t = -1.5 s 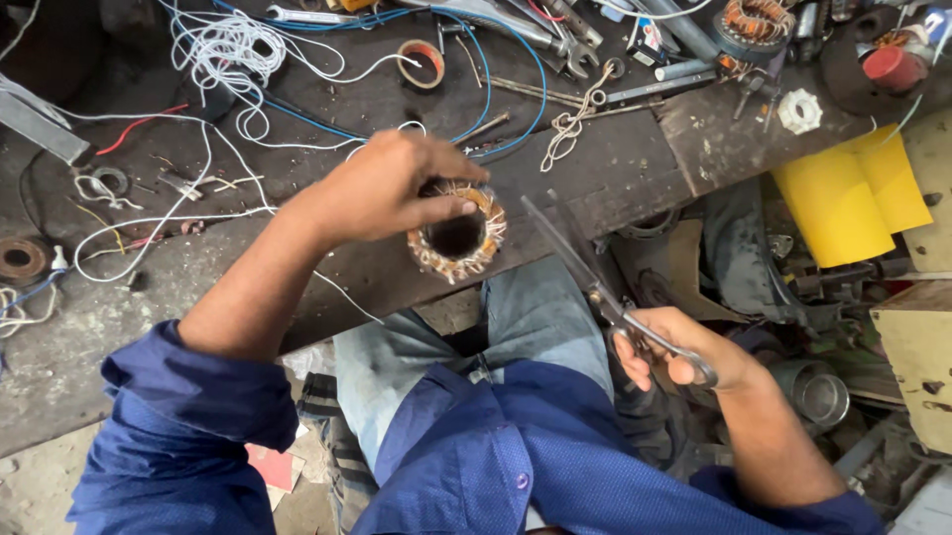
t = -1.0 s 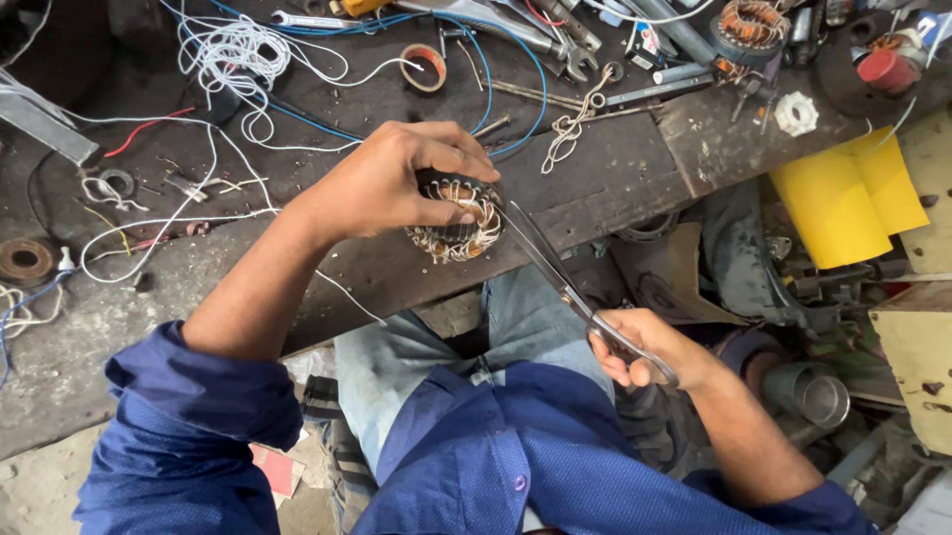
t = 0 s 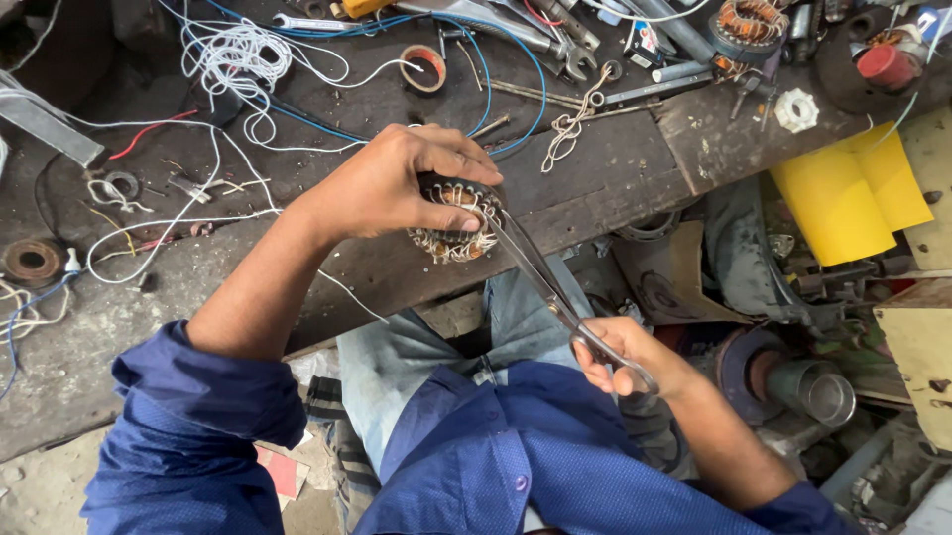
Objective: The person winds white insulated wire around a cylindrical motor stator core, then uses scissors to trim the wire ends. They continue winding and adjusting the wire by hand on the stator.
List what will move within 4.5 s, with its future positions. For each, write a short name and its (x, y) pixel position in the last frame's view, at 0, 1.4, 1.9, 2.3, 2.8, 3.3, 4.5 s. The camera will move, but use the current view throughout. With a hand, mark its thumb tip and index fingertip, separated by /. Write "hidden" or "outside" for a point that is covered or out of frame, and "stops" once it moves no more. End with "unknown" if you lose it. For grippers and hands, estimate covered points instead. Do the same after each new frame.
large metal scissors: (558, 305) (578, 305) (547, 297) (539, 295) (530, 296) (521, 296) (510, 292)
right hand: (629, 389)/(589, 366) (661, 381)/(622, 366) (593, 377)/(564, 350) (563, 363)/(566, 353) (549, 363)/(553, 353) (562, 367)/(541, 348) (548, 358)/(533, 348)

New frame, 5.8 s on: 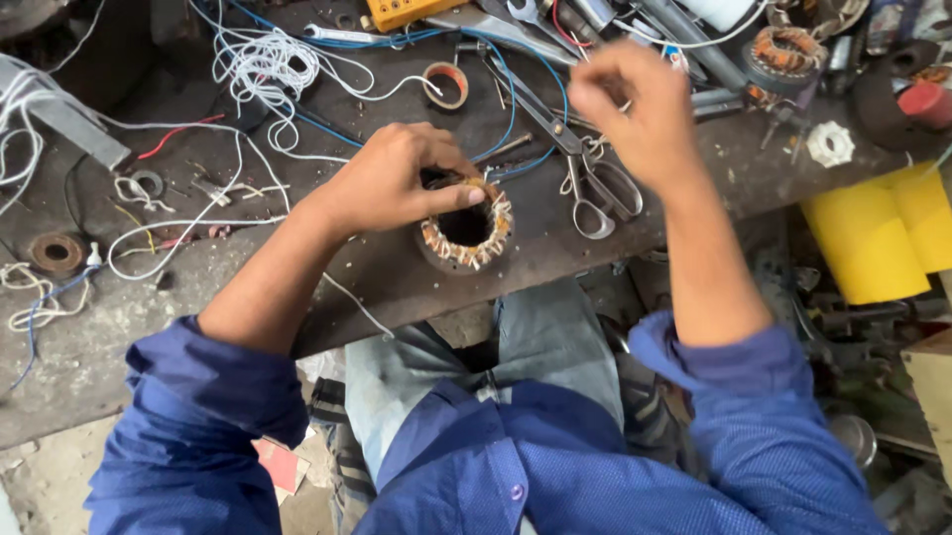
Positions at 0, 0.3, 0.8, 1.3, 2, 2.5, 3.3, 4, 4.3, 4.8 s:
copper-wound stator with white lacing: (463, 224) (461, 236) (464, 233) (460, 237) (457, 231) (460, 232) (462, 198) (445, 182) stops
left hand: (472, 201)/(473, 185) (480, 201)/(487, 172) (462, 221)/(473, 207) (446, 147)/(440, 148) (450, 165)/(439, 161) (448, 164)/(430, 165) (445, 177)/(428, 170) (451, 170)/(426, 144) (445, 150)/(428, 145) (450, 154)/(432, 141)
right hand: (577, 94)/(581, 76) (452, 28)/(464, 19) (504, 167)/(505, 165) (495, 188)/(490, 188) (482, 208)/(489, 185) (500, 209)/(504, 199) (481, 195)/(459, 152) (485, 171)/(470, 159) (486, 172)/(480, 162) (493, 176)/(481, 166)

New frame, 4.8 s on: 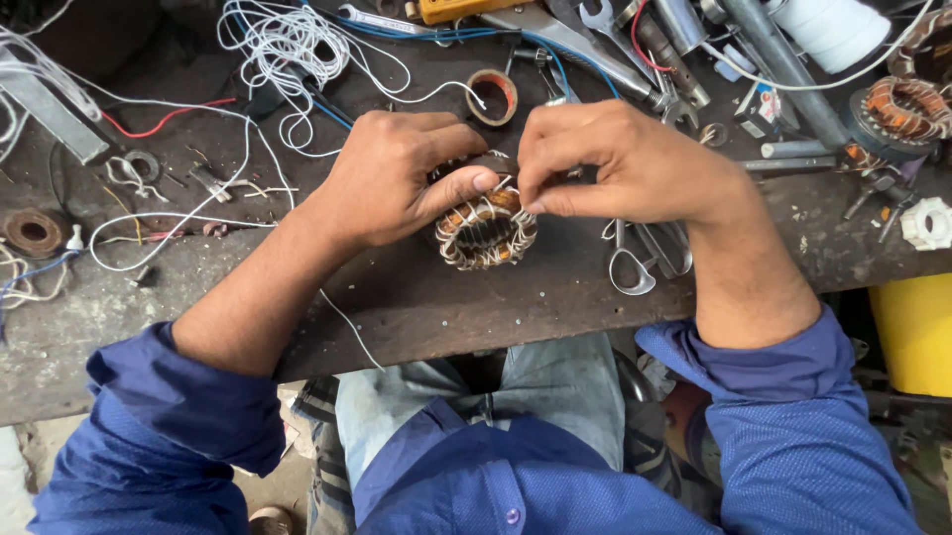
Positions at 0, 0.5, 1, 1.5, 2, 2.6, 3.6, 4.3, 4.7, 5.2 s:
right hand: (539, 215)/(528, 203) (531, 223)/(513, 197) (563, 255)/(586, 210) (543, 211)/(550, 188) (544, 213)/(537, 198) (544, 219)/(535, 207) stops

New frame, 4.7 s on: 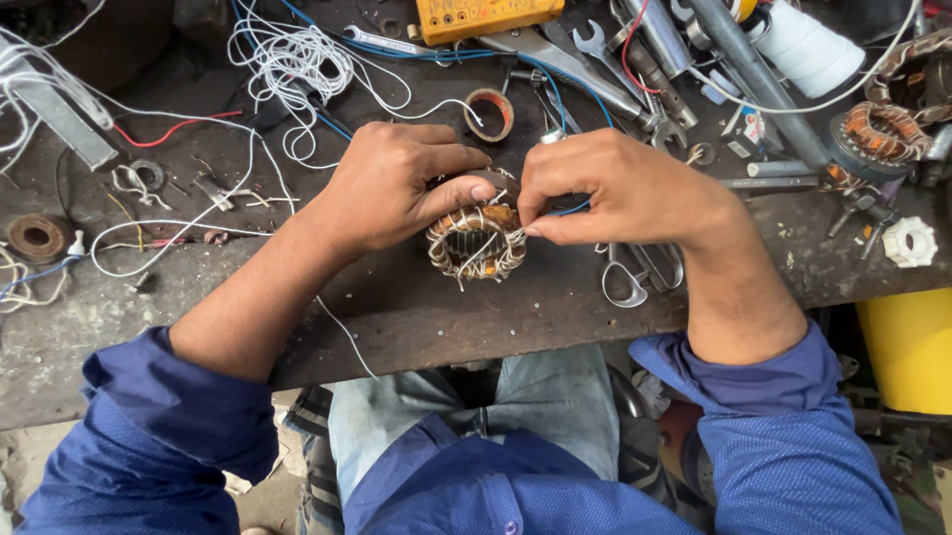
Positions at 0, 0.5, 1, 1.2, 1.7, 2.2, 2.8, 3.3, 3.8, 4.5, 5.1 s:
copper-wound stator with white lacing: (476, 229) (475, 230) (478, 229) (478, 229) (478, 229) (480, 230) (487, 226) (490, 223) (496, 222) (478, 252) (476, 270)
left hand: (490, 193)/(482, 162) (489, 195)/(481, 164) (490, 197)/(482, 164) (490, 198)/(480, 166) (489, 199)/(483, 163) (489, 199)/(483, 163) (492, 199)/(484, 161) (490, 185)/(487, 161) (493, 245)/(499, 151) (481, 226)/(476, 190) (486, 243)/(469, 217)
right hand: (538, 236)/(536, 220) (539, 237)/(534, 222) (545, 252)/(543, 234) (552, 246)/(546, 222) (547, 255)/(530, 232) (546, 249)/(533, 230) (552, 251)/(559, 232) (545, 168)/(573, 158) (541, 194)/(528, 176) (548, 239)/(528, 215) (540, 254)/(531, 229)

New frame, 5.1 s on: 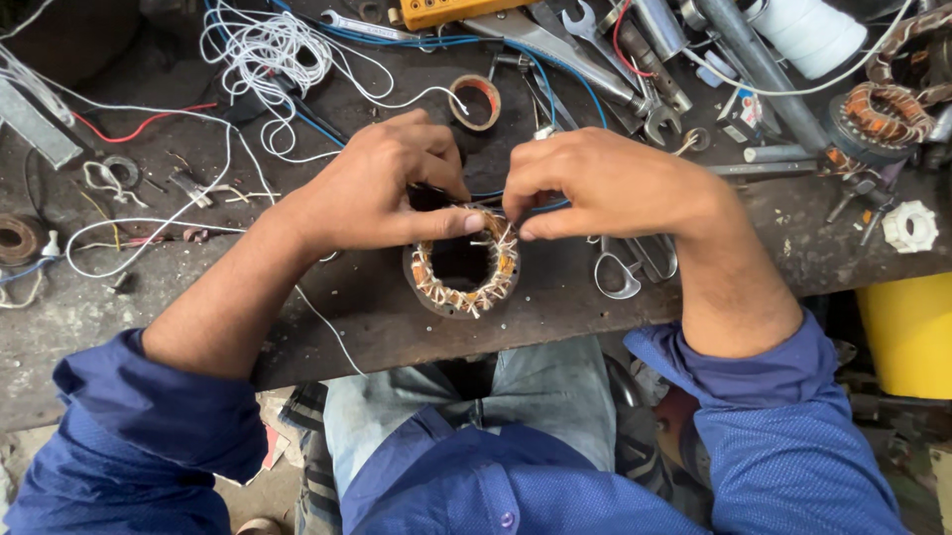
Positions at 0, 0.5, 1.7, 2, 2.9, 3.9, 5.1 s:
left hand: (472, 232)/(455, 206) (473, 190)/(450, 175) (472, 181)/(452, 173) (482, 218)/(475, 185) (497, 254)/(520, 223) (483, 241)/(512, 183) (474, 182)/(474, 165)
right hand: (528, 243)/(518, 217) (524, 251)/(510, 229) (532, 246)/(527, 233) (579, 188)/(570, 147) (517, 181)/(524, 170) (524, 249)/(517, 234) (523, 258)/(514, 241)

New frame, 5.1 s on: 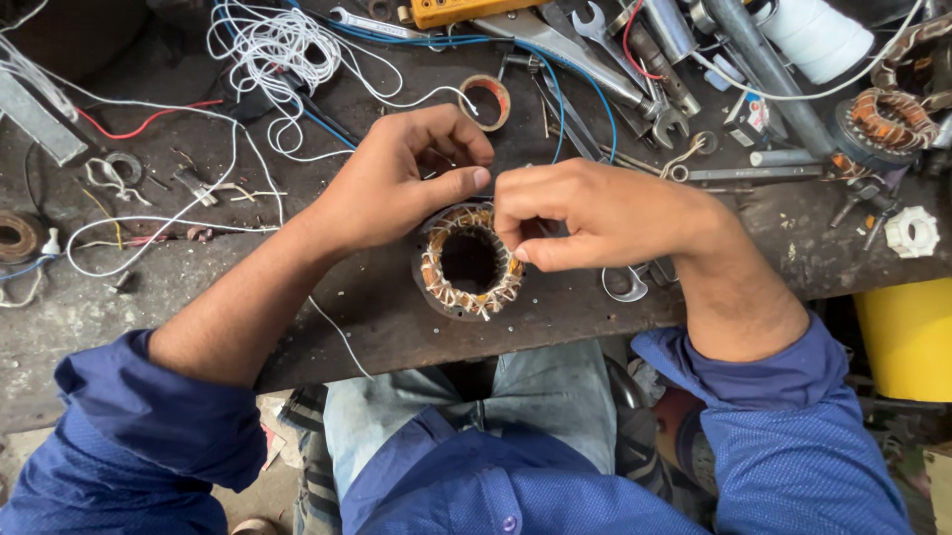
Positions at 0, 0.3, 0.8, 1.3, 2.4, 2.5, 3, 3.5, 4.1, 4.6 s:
left hand: (483, 180)/(482, 163) (482, 182)/(486, 155) (494, 264)/(504, 263) (406, 52)/(390, 83) (470, 146)/(448, 144) (472, 152)/(450, 150) (478, 164)/(456, 157) (485, 174)/(461, 166) (482, 164)/(459, 159) (480, 182)/(464, 176)
right hand: (531, 256)/(522, 239) (540, 265)/(539, 252) (584, 203)/(561, 165) (530, 259)/(520, 247) (529, 250)/(529, 233) (529, 248)/(526, 230) (532, 247)/(526, 232) (533, 247)/(525, 236) (513, 223)/(516, 206) (530, 241)/(530, 227)

